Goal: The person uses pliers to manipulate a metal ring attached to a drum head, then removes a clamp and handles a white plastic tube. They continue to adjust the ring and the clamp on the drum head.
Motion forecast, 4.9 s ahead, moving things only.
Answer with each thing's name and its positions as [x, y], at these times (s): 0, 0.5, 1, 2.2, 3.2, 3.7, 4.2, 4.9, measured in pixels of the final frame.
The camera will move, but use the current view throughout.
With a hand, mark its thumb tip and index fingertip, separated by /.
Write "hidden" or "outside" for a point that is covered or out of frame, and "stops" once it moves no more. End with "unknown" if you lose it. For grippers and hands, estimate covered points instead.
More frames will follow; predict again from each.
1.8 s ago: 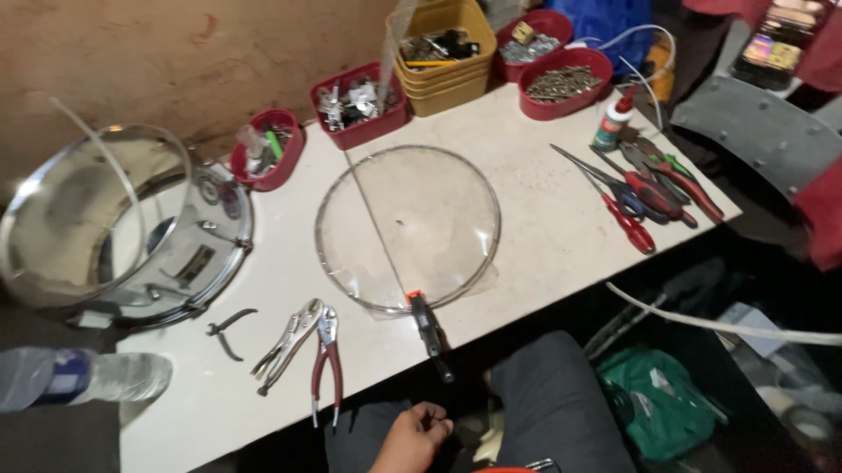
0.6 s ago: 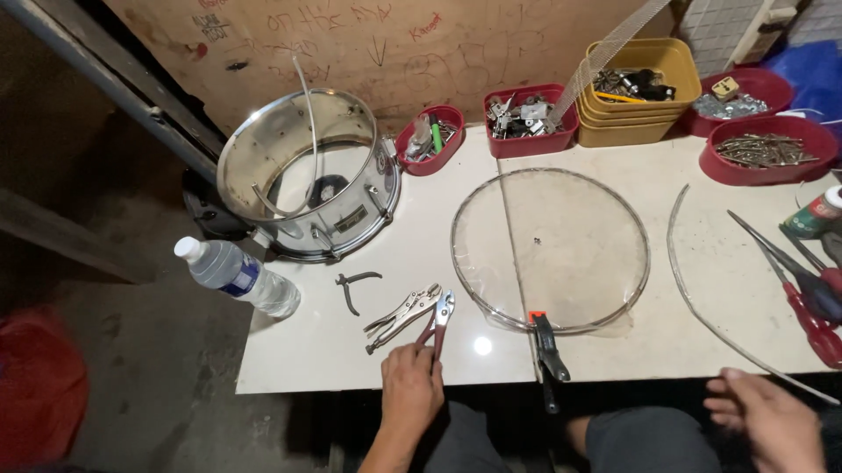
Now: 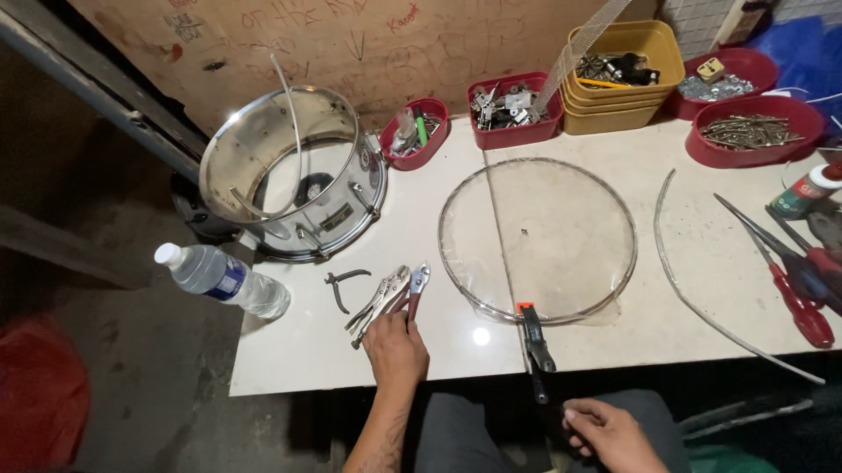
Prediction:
clear drum head with metal ring: [537, 240] [537, 240] [537, 240] [536, 241] [535, 248] [544, 256] [547, 255] [555, 253]
black spring clamp with orange tips: [535, 346] [535, 346] [535, 346] [535, 346] [535, 346] [541, 366] [541, 390] [436, 328]
left hand: [411, 324]/[405, 313] [427, 345]/[420, 330] [477, 289]/[477, 304] [483, 297]/[480, 302] [513, 349]/[486, 335] [566, 403]/[560, 404] [555, 458]/[533, 438] [465, 364]/[415, 325]
right hand: [571, 415]/[565, 408] [561, 417]/[555, 413] [615, 312]/[609, 327] [608, 300]/[608, 313] [559, 335]/[561, 328] [560, 345]/[560, 338] [564, 342]/[565, 339] [570, 342]/[566, 341]

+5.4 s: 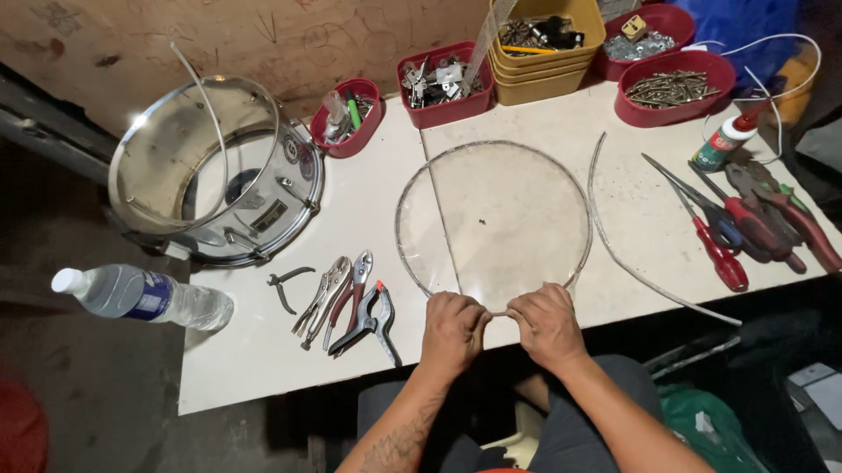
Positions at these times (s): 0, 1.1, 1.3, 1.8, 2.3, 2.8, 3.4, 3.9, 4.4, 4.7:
left hand: [493, 314]/[484, 317] [489, 308]/[478, 322] [489, 307]/[479, 322] [490, 308]/[480, 321] [491, 309]/[481, 319] [490, 311]/[481, 318] [430, 316]/[434, 302] [444, 299]/[437, 303] [445, 299]/[444, 299] [447, 303]/[447, 298]
right hand: [505, 312]/[508, 310] [556, 311]/[553, 293] [543, 302]/[543, 294] [535, 292]/[536, 293] [509, 321]/[515, 305] [498, 308]/[500, 307] [494, 308]/[498, 308] [494, 306]/[499, 307] [496, 306]/[501, 306] [483, 310]/[495, 307]

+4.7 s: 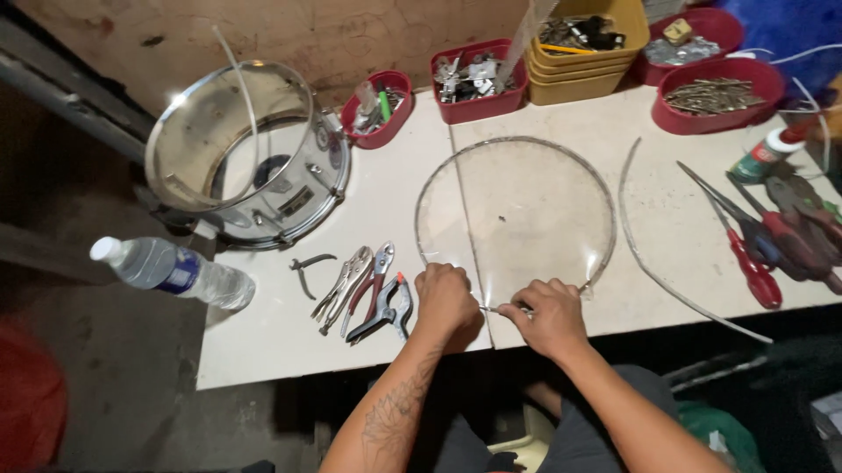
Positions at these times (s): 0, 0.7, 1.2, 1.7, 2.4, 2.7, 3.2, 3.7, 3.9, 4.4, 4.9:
left hand: [465, 299]/[466, 294] [465, 299]/[464, 293] [494, 320]/[495, 318] [507, 317]/[499, 314] [498, 317]/[494, 319] [498, 317]/[491, 318] [498, 312]/[494, 316] [499, 312]/[505, 320] stops
right hand: [502, 308]/[515, 306] [494, 306]/[500, 309] [495, 305]/[496, 308] [497, 305]/[498, 310] [529, 322]/[531, 306] [525, 321]/[525, 321] [521, 317]/[523, 318] [522, 313]/[525, 315] [523, 309]/[525, 311] [528, 300]/[528, 297] [526, 310]/[527, 311]

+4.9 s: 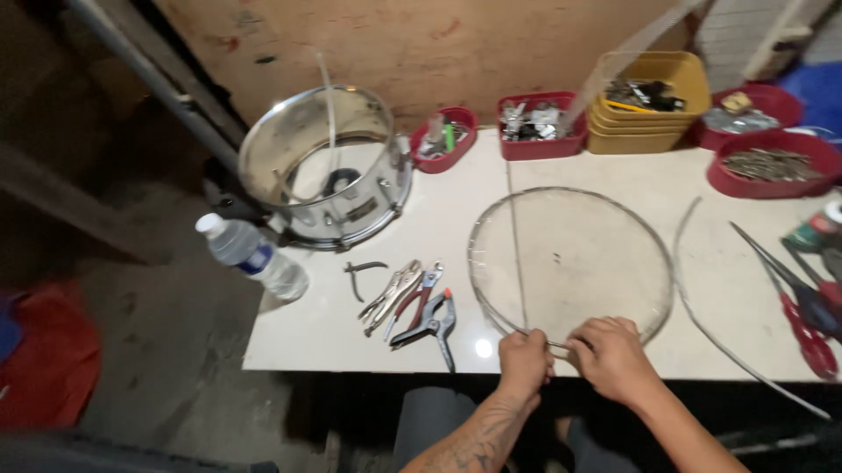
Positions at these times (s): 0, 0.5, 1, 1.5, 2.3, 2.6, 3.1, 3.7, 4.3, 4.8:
black spring clamp with orange tips: [432, 327] [432, 327] [432, 327] [432, 327] [432, 327] [432, 327] [440, 324] [556, 381] [561, 367] [563, 360]
left hand: [540, 336]/[548, 350] [536, 335]/[539, 345] [550, 337]/[549, 347] [551, 338]/[548, 349] [561, 338]/[565, 355] [555, 356]/[546, 366] [466, 372]/[412, 318] [550, 436]/[560, 421] [562, 415]/[566, 412] [566, 401]/[566, 402]
right hand: [569, 342]/[569, 344] [566, 341]/[568, 345] [572, 350]/[572, 374] [568, 339]/[566, 358] [577, 338]/[573, 355] [575, 336]/[584, 354] [572, 332]/[577, 348] stops

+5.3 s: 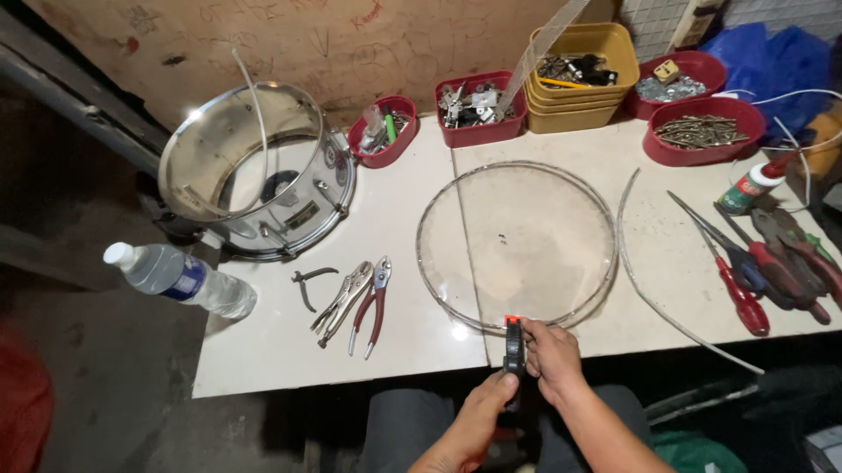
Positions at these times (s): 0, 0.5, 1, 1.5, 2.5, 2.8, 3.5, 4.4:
curved white plastic tube: [266, 158] [266, 158] [257, 146] [320, 177] [801, 440] outside [625, 405] [614, 427]
left hand: [512, 380]/[528, 374] [463, 384]/[463, 383] [221, 199]/[195, 194] [310, 235]/[306, 234] [443, 446]/[431, 450] [511, 423]/[513, 403] [511, 434]/[503, 404] [515, 442]/[500, 432]
right hand: [524, 321]/[532, 339] [530, 325]/[527, 340] [565, 349]/[557, 352] [503, 365]/[500, 340] unknown

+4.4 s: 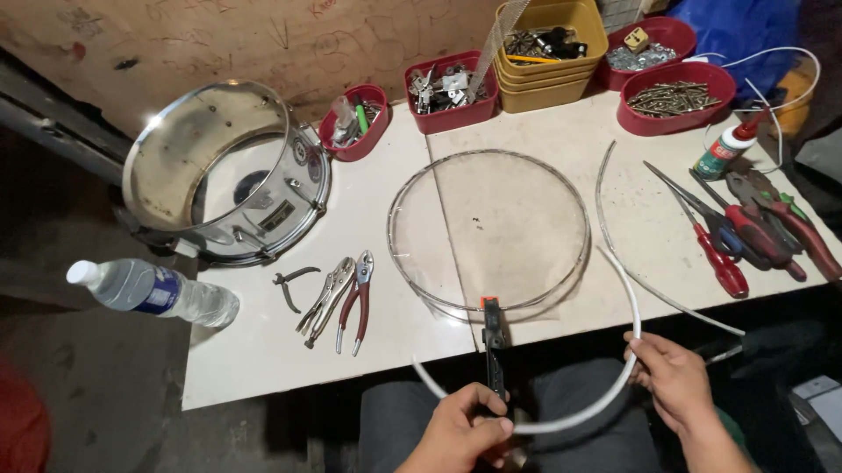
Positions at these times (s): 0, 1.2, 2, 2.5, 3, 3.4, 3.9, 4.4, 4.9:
black spring clamp with orange tips: [493, 342] [495, 355] [495, 355] [495, 355] [495, 355] [495, 355] [495, 355] [495, 355] [486, 358]
curved white plastic tube: [608, 399] [561, 344] [563, 345] [563, 346] [563, 347] [565, 347] [567, 346] stops
left hand: [511, 424]/[496, 414] [415, 321]/[413, 315] [419, 319]/[408, 303] [415, 316]/[409, 303] [414, 317]/[410, 304] [413, 320]/[411, 303] [409, 324]/[415, 306] [460, 376]/[459, 379] [501, 418]/[486, 426]
right hand: [632, 341]/[626, 335] [604, 289]/[610, 281] [604, 290]/[611, 283] [604, 290]/[611, 283] [605, 290]/[613, 283] [605, 290]/[612, 284] [613, 285]/[614, 275] [609, 295]/[616, 272] [604, 290]/[611, 281]

